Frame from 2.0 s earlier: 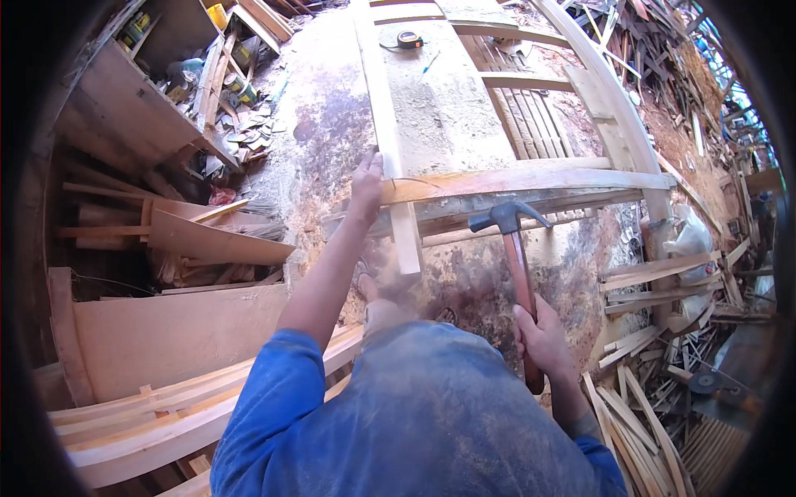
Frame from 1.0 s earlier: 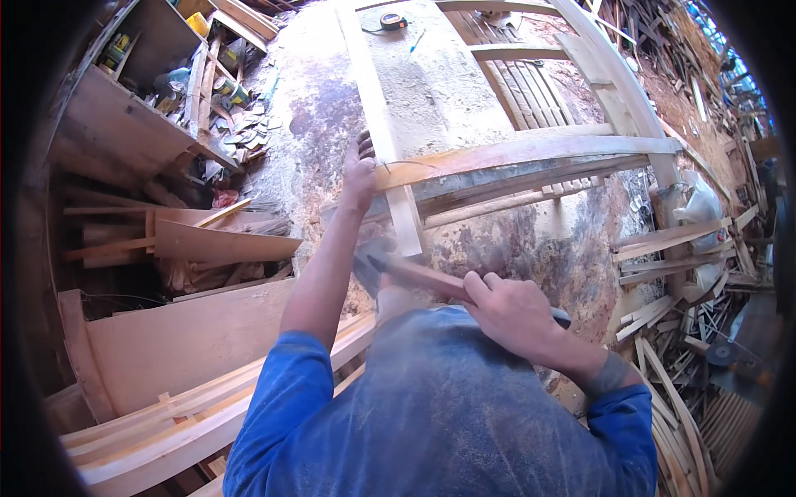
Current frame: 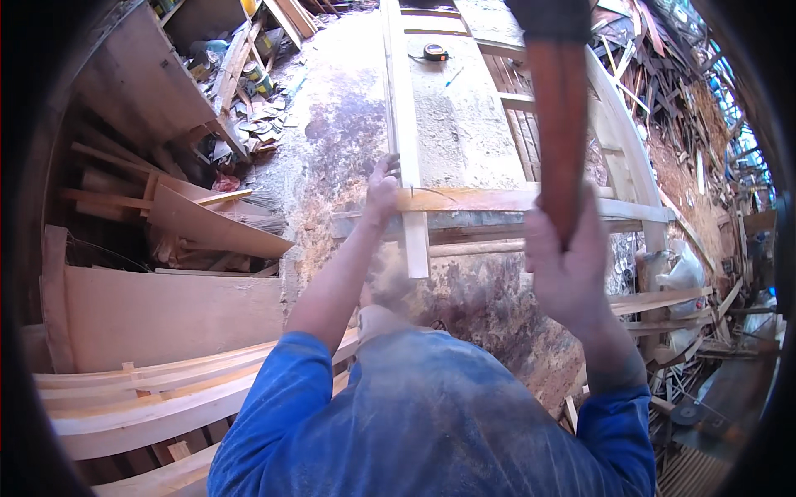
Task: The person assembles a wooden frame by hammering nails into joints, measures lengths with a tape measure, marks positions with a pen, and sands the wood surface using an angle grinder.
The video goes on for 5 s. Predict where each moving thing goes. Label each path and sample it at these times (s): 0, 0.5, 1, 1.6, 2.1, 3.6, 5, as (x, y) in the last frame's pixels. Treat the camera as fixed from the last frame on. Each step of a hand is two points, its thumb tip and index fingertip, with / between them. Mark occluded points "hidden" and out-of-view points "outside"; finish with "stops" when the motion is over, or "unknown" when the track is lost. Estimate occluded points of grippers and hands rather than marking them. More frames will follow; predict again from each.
claw hammer with wooden handle: (560, 118) (530, 146) (521, 205) (497, 209) (485, 198) (511, 32) hidden
left hand: (393, 181)/(400, 155) (390, 162)/(406, 156) (334, 171)/(366, 165) (303, 254)/(320, 251) (341, 317)/(349, 322) (264, 107)/(265, 114) (293, 2)/(291, 6)
right hand: (517, 216)/(532, 202) (516, 223)/(524, 218) (520, 241)/(526, 219) (510, 250)/(517, 243) (501, 241)/(512, 237) (498, 39)/(505, 43) outside

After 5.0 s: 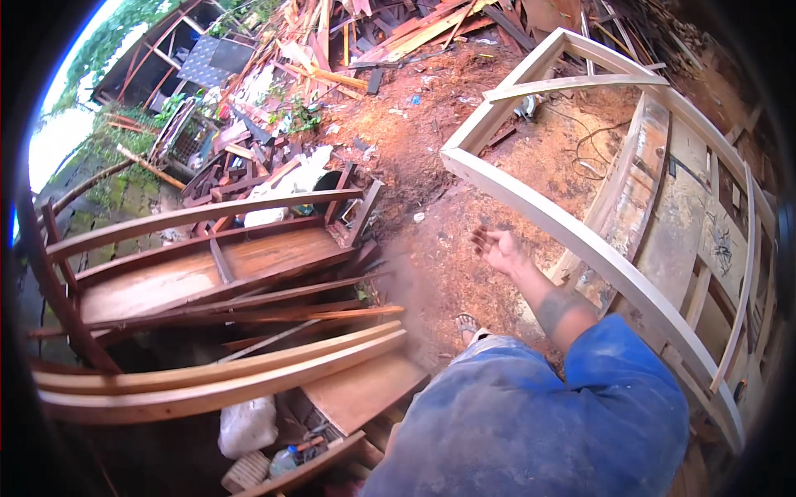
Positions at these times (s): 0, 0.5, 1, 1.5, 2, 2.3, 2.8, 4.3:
large rectangular wooden frame with braces: (659, 211) (659, 211) (624, 164) (643, 186) (664, 149) (685, 183) (725, 203) (752, 163)
left hand: (408, 403)/(410, 408) (350, 287)/(353, 292) (364, 150)/(364, 155) (523, 61)/(526, 71) (564, 44)/(570, 53) (571, 47)/(577, 53) (636, 79)/(646, 90) (628, 53)/(626, 56)
right hand: (486, 236)/(479, 227) (462, 190)/(466, 177) (487, 218)/(482, 211) (461, 241)/(467, 229) (429, 201)/(450, 215) (426, 226)/(437, 242) (544, 301)/(549, 314) (670, 88)/(665, 88)

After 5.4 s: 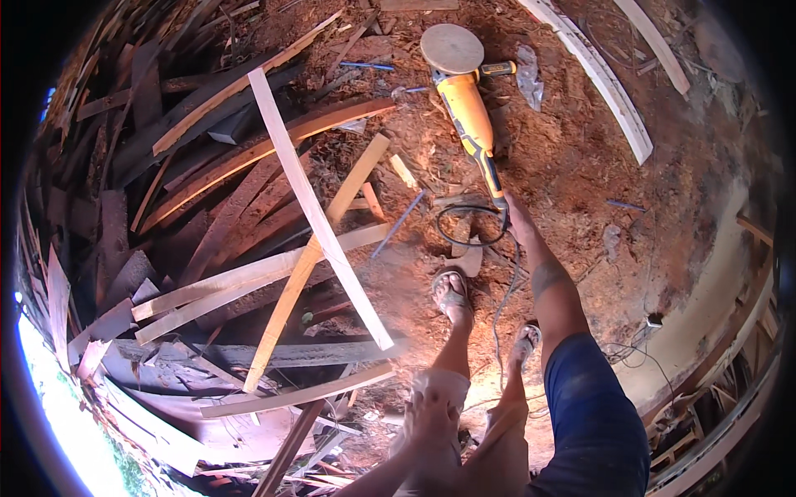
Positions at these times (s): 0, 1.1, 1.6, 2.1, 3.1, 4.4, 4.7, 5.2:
orange angle grinder: (466, 109) outside outside outside outside outside outside outside
left hand: (452, 408)/(442, 393) (531, 387)/(529, 366) (514, 488)/(512, 483) outside outside outside outside outside
right hand: (505, 192)/(499, 208) (598, 485)/(612, 466) outside outside outside outside outside outside

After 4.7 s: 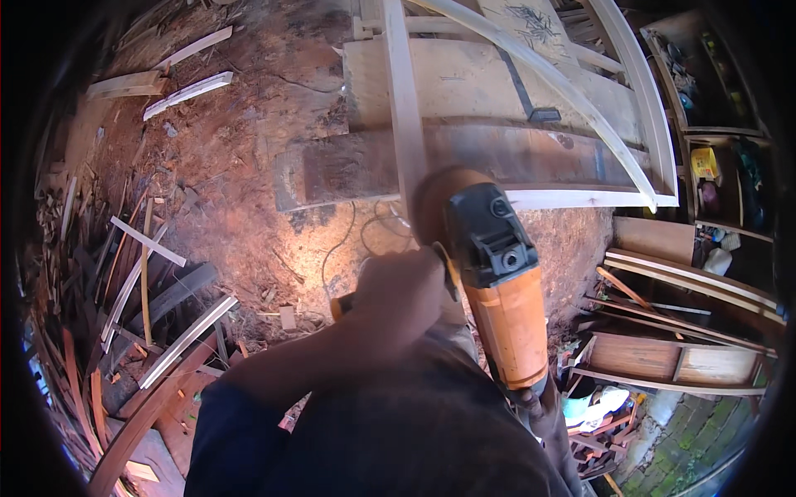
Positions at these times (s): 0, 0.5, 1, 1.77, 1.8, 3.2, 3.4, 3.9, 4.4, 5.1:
orange angle grinder: (504, 298) (557, 279) (626, 268) (516, 285) (521, 285) (610, 277) (640, 267) (573, 249) (515, 216) (501, 158)
left hand: (434, 288)/(430, 275) (506, 265)/(499, 248) (595, 242)/(595, 239) (448, 279)/(445, 271) (444, 278)/(441, 271) (572, 253)/(571, 249) (618, 240)/(617, 235) (518, 257)/(515, 251) (456, 252)/(438, 256) (449, 204)/(425, 212)
right hand: (525, 391)/(525, 361) (578, 368)/(572, 336) (632, 342)/(610, 337) (506, 302)/(502, 288) (506, 304)/(502, 289) (618, 361)/(599, 343) (640, 343)/(622, 336) (607, 332)/(592, 310) (597, 273)/(584, 246) (591, 195)/(568, 174)

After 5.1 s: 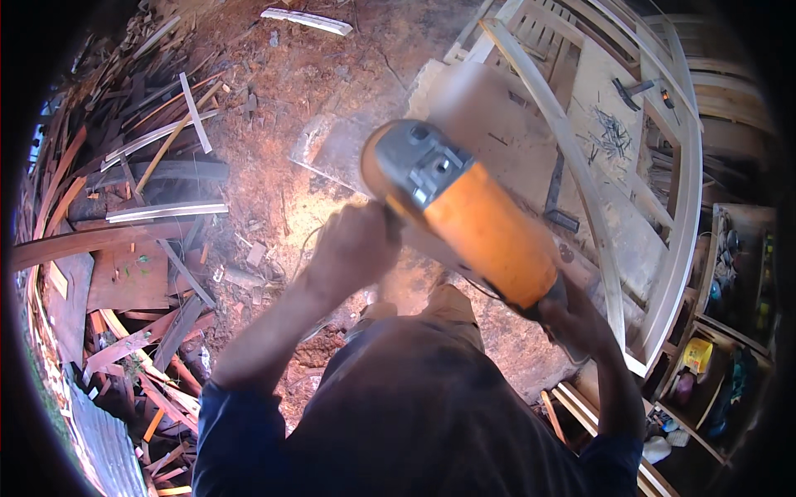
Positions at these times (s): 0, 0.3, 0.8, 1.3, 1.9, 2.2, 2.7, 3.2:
orange angle grinder: (473, 221) (481, 240) (463, 234) (485, 355) (440, 325) (472, 345) (563, 403) (495, 347)
left hand: (399, 231)/(379, 227) (406, 259)/(391, 257) (384, 228)/(377, 230) (424, 322)/(421, 311) (376, 304)/(371, 283) (413, 318)/(408, 297) (537, 376)/(535, 363) (440, 330)/(426, 319)
right hand: (539, 304)/(537, 276) (552, 323)/(552, 289) (526, 322)/(525, 305) (469, 446)/(475, 413) (441, 429)/(458, 398) (459, 443)/(471, 412) (536, 472)/(531, 447) (498, 439)/(505, 412)

